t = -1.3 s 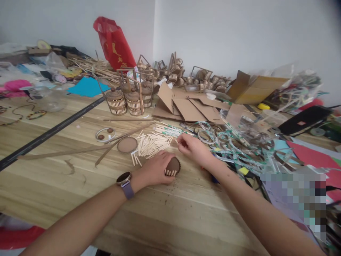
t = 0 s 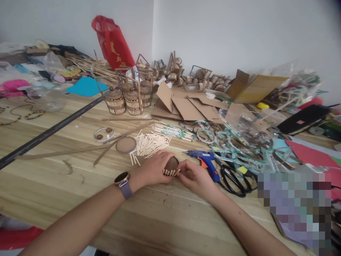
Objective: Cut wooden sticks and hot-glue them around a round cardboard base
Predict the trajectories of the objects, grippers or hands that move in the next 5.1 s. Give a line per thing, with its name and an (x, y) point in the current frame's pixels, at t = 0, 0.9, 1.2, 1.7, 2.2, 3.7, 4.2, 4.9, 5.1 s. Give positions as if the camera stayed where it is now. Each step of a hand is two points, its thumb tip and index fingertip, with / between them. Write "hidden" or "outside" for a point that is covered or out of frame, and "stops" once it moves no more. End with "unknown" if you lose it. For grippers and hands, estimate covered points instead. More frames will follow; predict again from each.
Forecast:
blue hot glue gun: (207, 161) (207, 161) (207, 161) (207, 161) (207, 161) (206, 157) (216, 169) (209, 169) (209, 168)
short wooden stick: (177, 172) (187, 181) (190, 182) (178, 174) (176, 172) hidden hidden hidden hidden
left hand: (170, 176)/(177, 159) (171, 177)/(177, 158) (171, 177)/(177, 157) (170, 177)/(177, 158) (170, 176)/(178, 157) (170, 178)/(175, 151) (171, 182)/(176, 150) (170, 176)/(176, 148) (169, 174)/(175, 146)
right hand: (179, 173)/(178, 173) (195, 181)/(193, 182) (196, 180)/(194, 188) (179, 176)/(180, 178) (177, 174)/(177, 176) (207, 165)/(208, 163) (202, 177)/(205, 177) (198, 173)/(202, 178) (201, 170)/(201, 178)

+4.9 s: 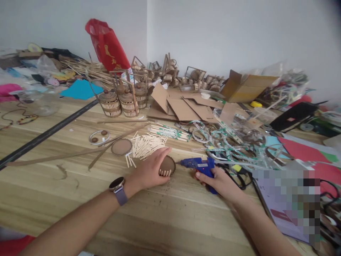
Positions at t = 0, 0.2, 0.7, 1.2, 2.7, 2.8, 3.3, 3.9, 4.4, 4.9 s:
round cardboard base with upright sticks: (167, 167) (166, 165) (166, 165) (166, 165) (165, 165) (165, 163) (165, 164) (165, 164) (165, 166) (164, 156)
blue hot glue gun: (203, 168) (203, 167) (180, 186) stops
black-handled scissors: (232, 175) (232, 175) (225, 176) (246, 186) (192, 185) (188, 181) (182, 175) (179, 174) (179, 175) hidden
left hand: (166, 177)/(172, 148) (166, 175)/(170, 147) (165, 174)/(171, 146) (166, 176)/(171, 157) (169, 176)/(170, 169) (170, 176)/(170, 169) (170, 177)/(169, 170) (170, 179)/(168, 170) (171, 179)/(172, 161) (164, 165)/(160, 140)
right hand: (193, 173)/(197, 178) (195, 169)/(197, 177) (230, 179)/(232, 180) (245, 191)/(237, 175) (187, 185)/(188, 175) (182, 184)/(186, 175) (179, 183)/(181, 173) (176, 188)/(178, 174) (174, 188)/(178, 176) (175, 166)/(183, 172)

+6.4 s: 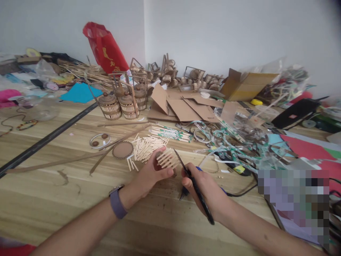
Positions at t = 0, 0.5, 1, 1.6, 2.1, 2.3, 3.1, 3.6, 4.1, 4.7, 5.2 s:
round cardboard base with upright sticks: (167, 159) (165, 159) (165, 165) (168, 166) stops
blue hot glue gun: (185, 191) (185, 191) (185, 191) (197, 183) (217, 167) (213, 174) (206, 176) (201, 178) stops
black-handled scissors: (194, 186) (220, 162) (229, 173) (219, 162) stops
left hand: (173, 170)/(168, 148) (173, 170)/(162, 146) (174, 175)/(163, 155) (170, 181)/(170, 153) (169, 179)/(171, 154) (170, 180)/(172, 154) (168, 178)/(170, 154) stops
right hand: (178, 175)/(185, 181) (211, 163)/(212, 157) (237, 172)/(219, 167) (210, 189)/(203, 182) (212, 178)/(219, 180) (205, 183)/(205, 184) (199, 186)/(196, 186) (196, 188)/(196, 189) stops

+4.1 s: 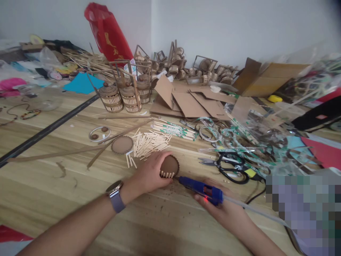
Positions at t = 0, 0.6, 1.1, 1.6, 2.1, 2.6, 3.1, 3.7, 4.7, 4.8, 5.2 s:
blue hot glue gun: (205, 191) (205, 191) (205, 191) (205, 191) (213, 170) (202, 171) (203, 168) stops
short wooden stick: hidden hidden hidden hidden hidden hidden (160, 139) (179, 178) (175, 177) stops
right hand: (196, 192)/(198, 194) (197, 190)/(199, 197) (197, 191)/(198, 194) (196, 191)/(198, 195) (210, 170)/(208, 178) (192, 159)/(190, 162) (164, 142)/(161, 142) (178, 179)/(180, 183) (176, 178)/(174, 183) (176, 177)/(174, 183) (198, 173)/(200, 177)

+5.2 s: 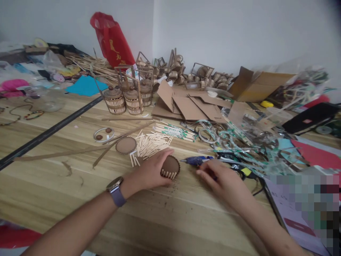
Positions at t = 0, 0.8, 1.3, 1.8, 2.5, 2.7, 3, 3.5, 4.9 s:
blue hot glue gun: (202, 162) (218, 163) (212, 184) (206, 186) (203, 187) (203, 186) (203, 186) (203, 186) (205, 170)
left hand: (170, 182)/(175, 152) (170, 176)/(175, 151) stops
right hand: (199, 171)/(201, 175) (213, 173)/(215, 172) (202, 190)/(198, 187) (198, 193)/(196, 185) (196, 192)/(195, 185) (196, 191)/(195, 186) (196, 191)/(195, 187) (195, 190)/(195, 191) (171, 136)/(169, 138)

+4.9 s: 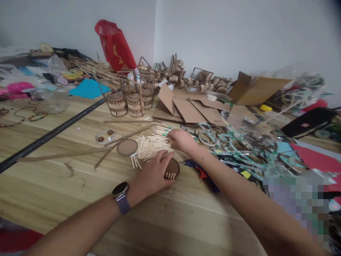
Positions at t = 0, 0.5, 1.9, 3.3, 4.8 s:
blue hot glue gun: (205, 173) (205, 173) (205, 173) (212, 162) (201, 185)
short wooden stick: (168, 138) (175, 142) (176, 176) hidden hidden
right hand: (171, 139)/(169, 140) (179, 145)/(176, 145) (178, 175)/(175, 180) (209, 172)/(211, 169) (194, 190)/(193, 188)

